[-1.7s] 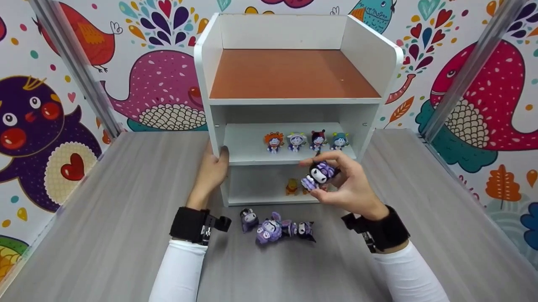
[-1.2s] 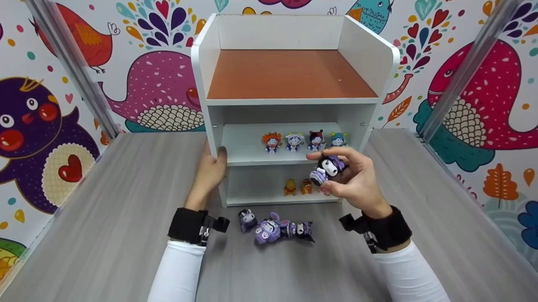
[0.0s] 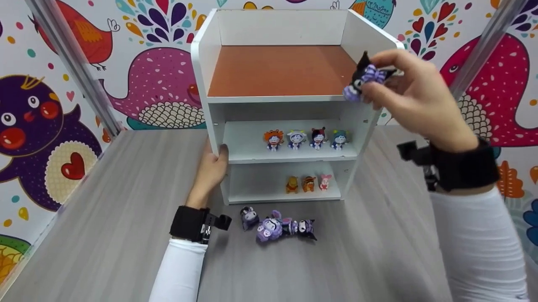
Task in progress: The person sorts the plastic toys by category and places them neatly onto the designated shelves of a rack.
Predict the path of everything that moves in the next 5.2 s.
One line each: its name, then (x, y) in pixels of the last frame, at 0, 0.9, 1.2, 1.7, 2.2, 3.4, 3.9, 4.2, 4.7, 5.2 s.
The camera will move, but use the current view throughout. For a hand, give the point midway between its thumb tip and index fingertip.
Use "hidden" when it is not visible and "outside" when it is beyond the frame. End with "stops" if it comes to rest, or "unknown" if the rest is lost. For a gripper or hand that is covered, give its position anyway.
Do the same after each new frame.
black-eared figurine with striped bow and purple dress: (363, 81) (355, 59) (355, 62) (354, 65) stops
right hand: (364, 82) (353, 57) (354, 60) (355, 62) (355, 61) (333, 108) (291, 217) (294, 229) (300, 238) (306, 229)

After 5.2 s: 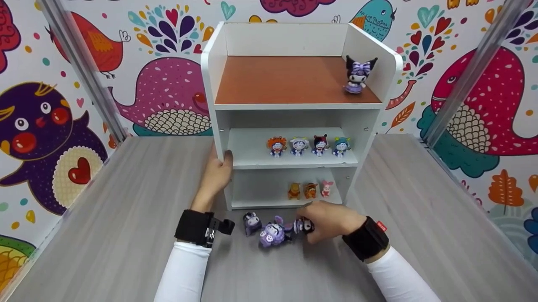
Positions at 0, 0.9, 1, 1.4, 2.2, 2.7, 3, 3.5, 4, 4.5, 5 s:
black-eared figurine with striped bow and dark outfit: (301, 226) (296, 212) (296, 211) (293, 210) (294, 206) (306, 195) (313, 148) (327, 70) (323, 70) (322, 75) (322, 75)
right hand: (308, 236) (288, 222) (288, 220) (287, 215) (288, 203) (305, 197) (313, 150) (326, 71) (323, 70) (322, 74) (324, 75)

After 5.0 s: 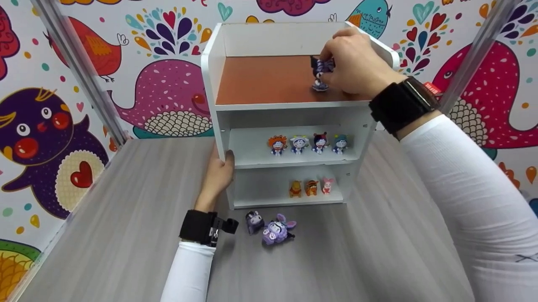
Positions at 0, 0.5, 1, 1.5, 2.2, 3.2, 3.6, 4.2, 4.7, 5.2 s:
purple bunny-costume figurine: (276, 232) (276, 232) (276, 232) (276, 232) (277, 232) (278, 236) (279, 222) (279, 210) stops
right hand: (323, 73) (331, 64) (289, 197) (275, 230) (277, 240) (281, 242) (278, 227) (277, 217) stops

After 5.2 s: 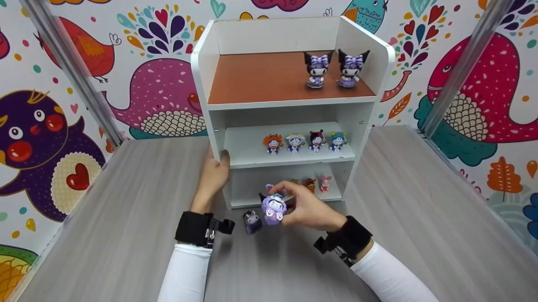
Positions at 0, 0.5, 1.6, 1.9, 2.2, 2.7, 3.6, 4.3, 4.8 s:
purple bunny-costume figurine: (274, 207) (277, 199) (278, 197) (285, 189) (288, 168) (290, 112) (283, 67) stops
right hand: (275, 213) (275, 195) (277, 193) (284, 189) (286, 160) (284, 109) (276, 60) (273, 64) (269, 65)

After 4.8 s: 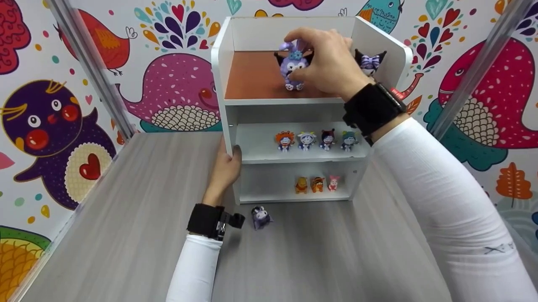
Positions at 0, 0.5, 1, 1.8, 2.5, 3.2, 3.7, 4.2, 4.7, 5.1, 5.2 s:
small dark purple figurine: (261, 217) (261, 217) (261, 217) (261, 217) (261, 218) (263, 222) (264, 209) (269, 198) (272, 191) (277, 189) (280, 185)
right hand: (286, 63) (287, 60) (336, 50) (311, 158) (258, 222) (263, 229) (256, 212) (261, 207) (262, 199) (273, 197) (277, 194)

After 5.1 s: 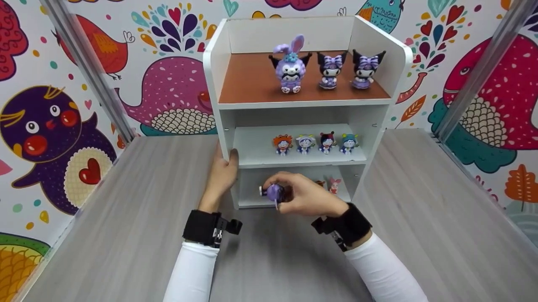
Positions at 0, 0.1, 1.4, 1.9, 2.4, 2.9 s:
small dark purple figurine: (275, 194) (278, 190) (263, 107) (245, 84) (242, 84) (241, 80)
right hand: (271, 203) (274, 199) (266, 111) (247, 88) (244, 85) (244, 83)

